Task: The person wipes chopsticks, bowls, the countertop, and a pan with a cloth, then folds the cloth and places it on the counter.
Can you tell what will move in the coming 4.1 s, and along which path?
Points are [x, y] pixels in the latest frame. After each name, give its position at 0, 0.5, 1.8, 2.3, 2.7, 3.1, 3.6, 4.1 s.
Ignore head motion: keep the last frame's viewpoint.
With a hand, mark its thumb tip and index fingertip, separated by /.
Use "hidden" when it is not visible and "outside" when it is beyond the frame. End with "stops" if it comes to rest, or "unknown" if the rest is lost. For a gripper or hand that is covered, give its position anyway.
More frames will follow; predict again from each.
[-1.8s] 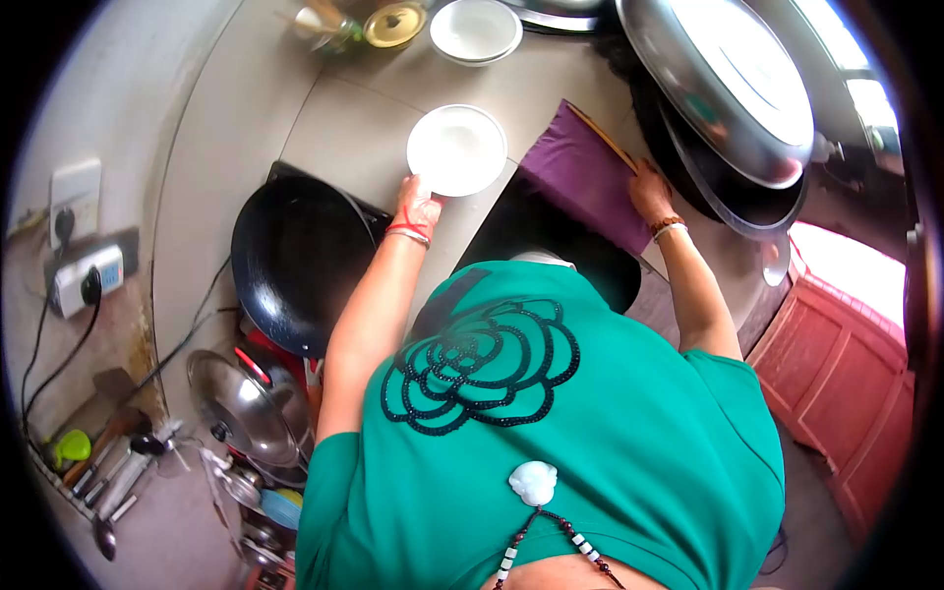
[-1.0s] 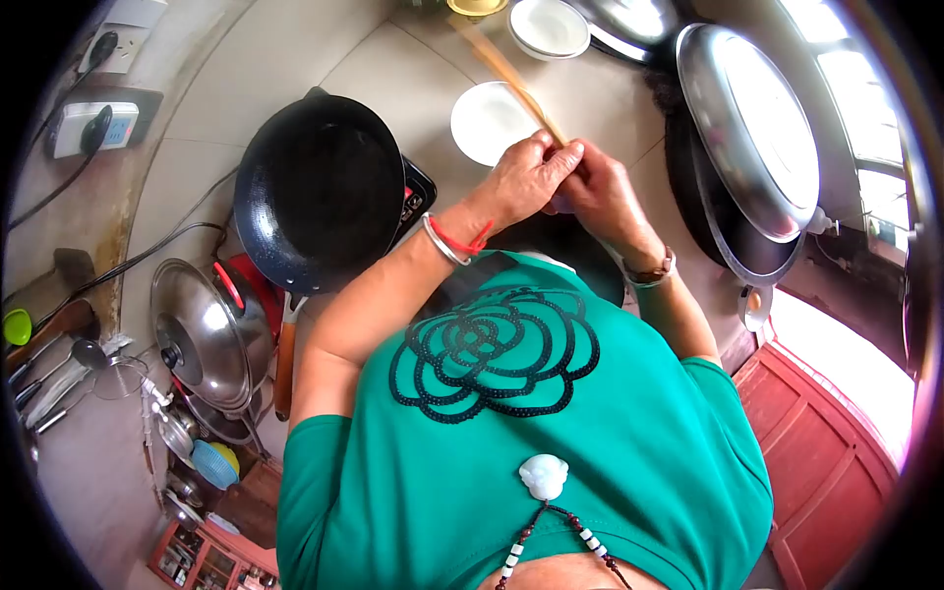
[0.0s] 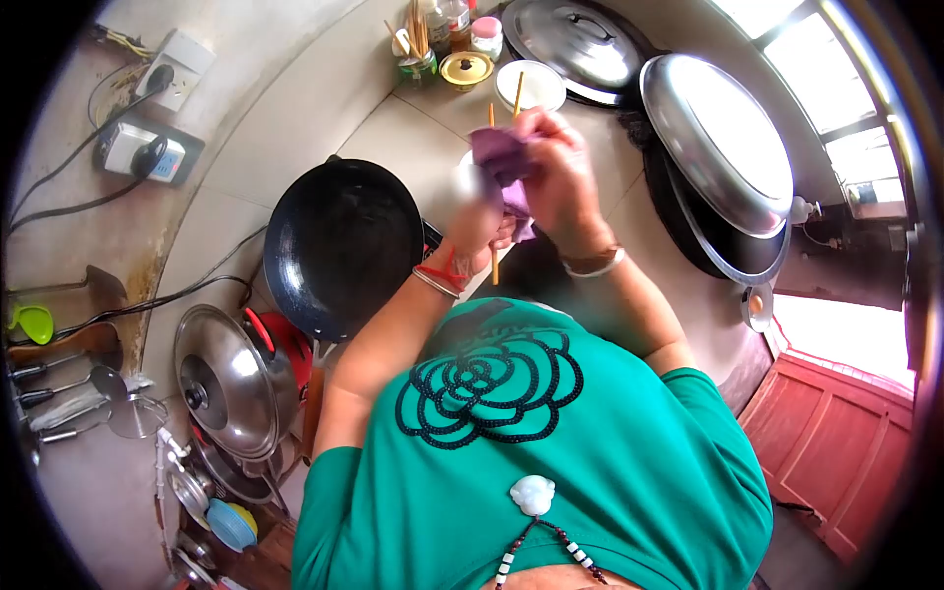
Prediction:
purple cloth: [503, 165] [498, 154] [502, 159] [552, 124] [491, 177] [516, 199] [544, 200] [587, 210]
pair of wooden chopsticks: [503, 170] [513, 153] [533, 166] [549, 156] [529, 123] [491, 128] [496, 95] [419, 24]
left hand: [509, 192]/[507, 209] [517, 181]/[521, 173] [526, 181]/[521, 216] [492, 188]/[515, 227] [450, 152]/[501, 146] [477, 142]/[486, 126] [491, 76]/[496, 95] [393, 25]/[396, 31]
right hand: [524, 149]/[518, 143] [495, 158]/[507, 145] [547, 103]/[538, 97] [600, 79]/[591, 72] [496, 146]/[498, 132] [499, 181]/[499, 173] [535, 182]/[529, 181] [581, 212]/[579, 214]

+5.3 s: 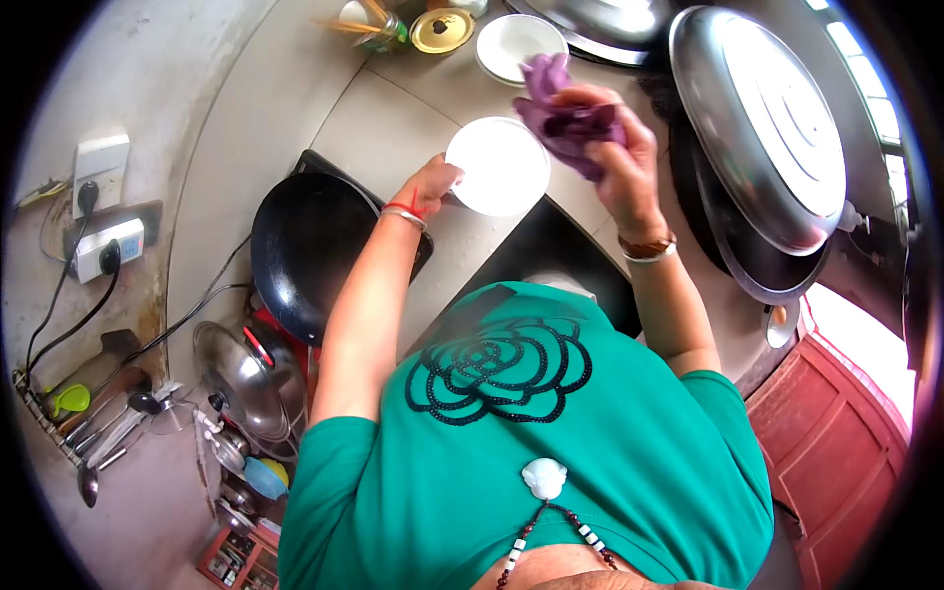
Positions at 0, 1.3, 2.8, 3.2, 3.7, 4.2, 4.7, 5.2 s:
purple cloth: [568, 121] [489, 185] [500, 174] [509, 241] [511, 157] [509, 214] [638, 188] [625, 191]
large white bowl: [497, 167] [499, 163] [515, 203] [501, 195] [512, 240] [513, 149] [561, 140] [574, 132]
left hand: [466, 180]/[476, 164] [461, 178]/[448, 150] [464, 178]/[476, 167] [450, 176]/[460, 165] [479, 196]/[460, 146] [481, 173]/[487, 164] [522, 153]/[527, 167] [543, 145]/[542, 151]
right hand: [596, 150]/[568, 93] [502, 156]/[507, 143] [486, 213]/[486, 199] [508, 200]/[488, 201] [524, 205]/[489, 151] [515, 184]/[506, 171] [634, 179]/[640, 173] [622, 186]/[632, 173]

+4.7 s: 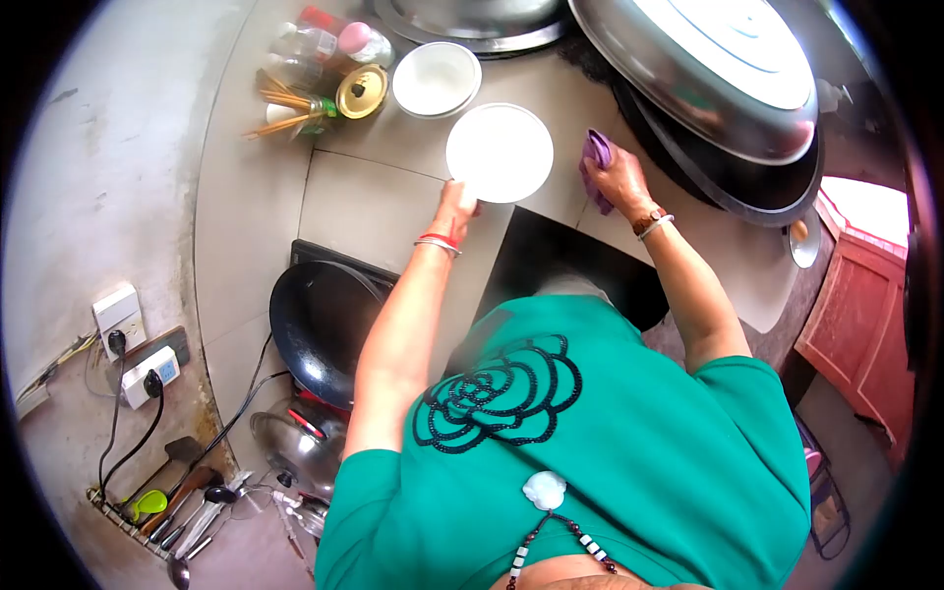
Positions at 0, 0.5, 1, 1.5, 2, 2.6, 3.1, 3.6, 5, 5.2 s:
purple cloth: [596, 165] [590, 171] [590, 169] [589, 169] [590, 167] [588, 167] [591, 165] [540, 105] [597, 181] [484, 162]
large white bowl: [500, 152] [515, 136] [516, 141] [516, 141] [516, 141] [515, 138] [464, 106] [433, 81] stops
stack of small white bowls: [437, 80] [437, 80] [437, 78] [441, 92] [514, 127] [515, 130] [465, 98] [433, 73] stops
left hand: [473, 178]/[484, 189] [493, 161]/[497, 165] [437, 99]/[445, 104] [428, 124]/[438, 130] [484, 145]/[487, 154] [483, 152]/[481, 164] [454, 124]/[462, 121] [418, 102]/[440, 110] [416, 413]/[428, 401] [420, 428]/[429, 418]
right hand: [587, 158]/[593, 149] [584, 168]/[590, 150] [585, 170]/[594, 154] [585, 167]/[595, 152] [584, 168]/[591, 149] [586, 169]/[594, 147] [587, 161]/[596, 149] [515, 139]/[520, 115] [583, 207]/[584, 180] [480, 190]/[470, 163]

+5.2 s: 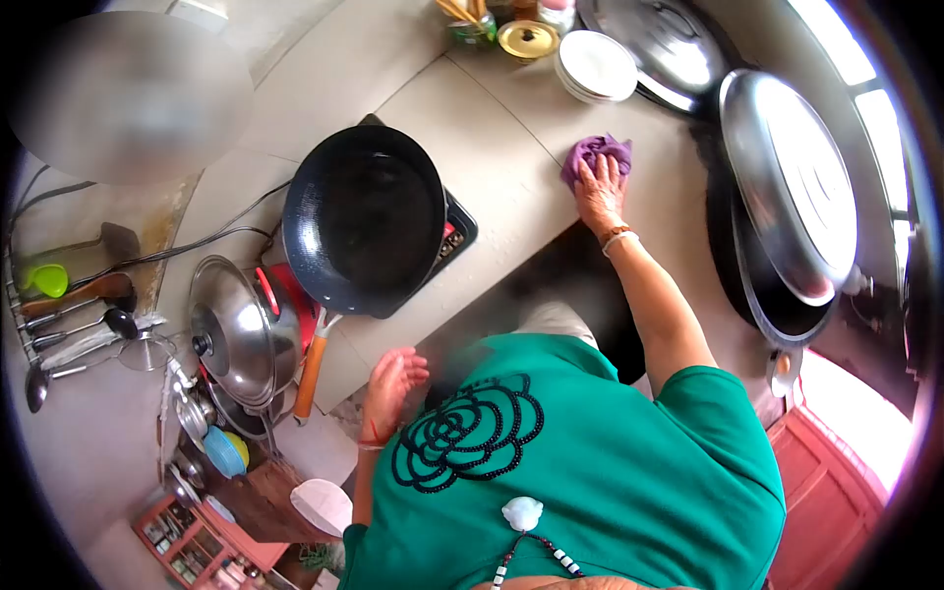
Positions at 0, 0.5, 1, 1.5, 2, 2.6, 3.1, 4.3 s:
purple cloth: [596, 158] [437, 81] [449, 120] [494, 203] [511, 227] [410, 110] [543, 115] [391, 339]
left hand: [399, 357]/[412, 353] [419, 386]/[431, 386] [410, 387]/[423, 382] [407, 388]/[418, 382] [408, 423]/[418, 416] [434, 432]/[447, 428] [423, 395]/[431, 391] [394, 455]/[405, 448]
right hand: [578, 176]/[583, 152] [431, 105]/[424, 91] [462, 148]/[448, 137] [512, 226]/[492, 220] [516, 257]/[503, 244] [415, 137]/[398, 133] [545, 141]/[532, 125] [404, 350]/[387, 343]

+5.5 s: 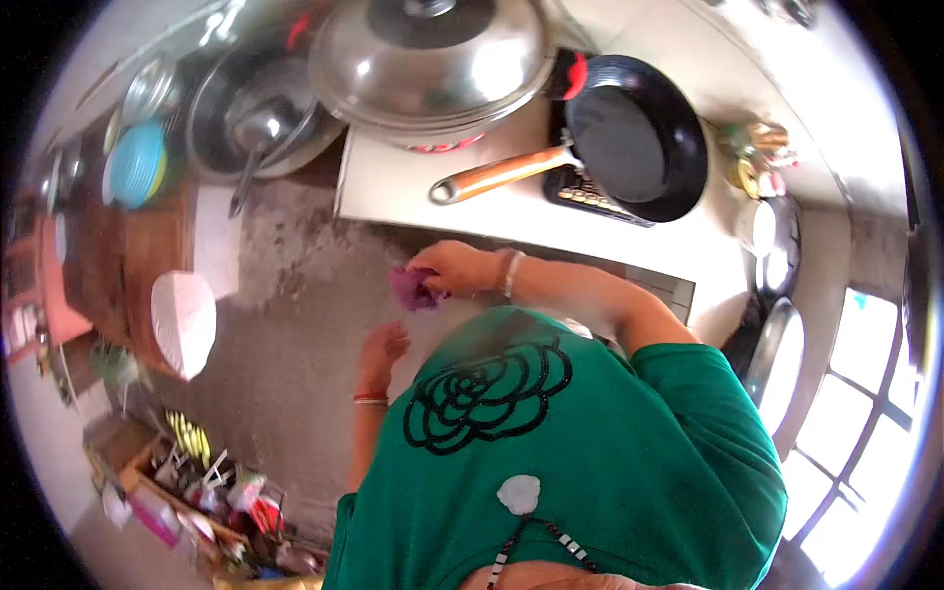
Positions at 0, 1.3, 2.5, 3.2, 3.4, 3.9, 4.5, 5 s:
purple cloth: [416, 286] [613, 143] [675, 164] [602, 85] [610, 135] [681, 153] [628, 135] [642, 134]
left hand: [387, 328]/[397, 325] [633, 149]/[604, 147] [623, 184]/[629, 164] [637, 184]/[640, 130] [649, 163]/[629, 109] [645, 163]/[631, 129] [659, 166]/[641, 136] [634, 105]/[639, 121]
right hand: [430, 285]/[411, 277] [632, 138]/[629, 129] [700, 162]/[685, 159] [605, 89]/[594, 83] [611, 159]/[600, 153] [689, 128]/[678, 130] [630, 147]/[636, 133] [634, 148]/[633, 147]

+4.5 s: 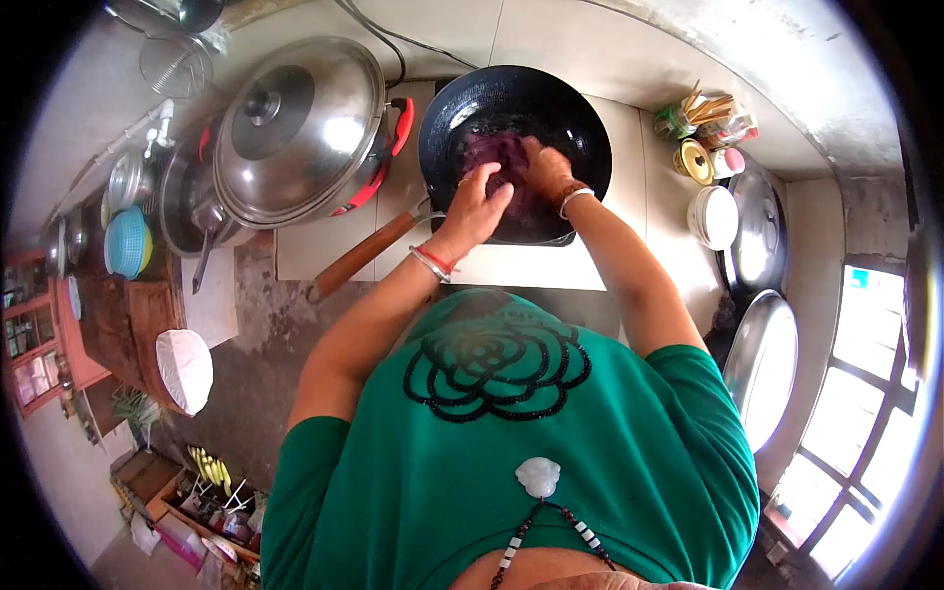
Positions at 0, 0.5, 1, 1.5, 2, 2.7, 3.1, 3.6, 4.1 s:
purple cloth: [499, 159] [490, 161] [504, 149] [491, 167] [483, 162] [488, 157] [484, 163] [523, 138] [508, 169]
left hand: [512, 191]/[495, 162] [483, 129]/[493, 145] [486, 138]/[480, 136] [488, 157]/[468, 147] [482, 144]/[499, 149] [470, 150]/[451, 133] [503, 138]/[524, 144] [486, 124]/[527, 145] [499, 132]/[521, 140]
right hand: [519, 167]/[528, 148] [470, 184]/[476, 180] [522, 147]/[530, 140] [510, 170]/[519, 157] [462, 174]/[464, 166] [508, 177]/[517, 165] [507, 176]/[507, 161] [549, 107]/[543, 103] [502, 203]/[510, 180]

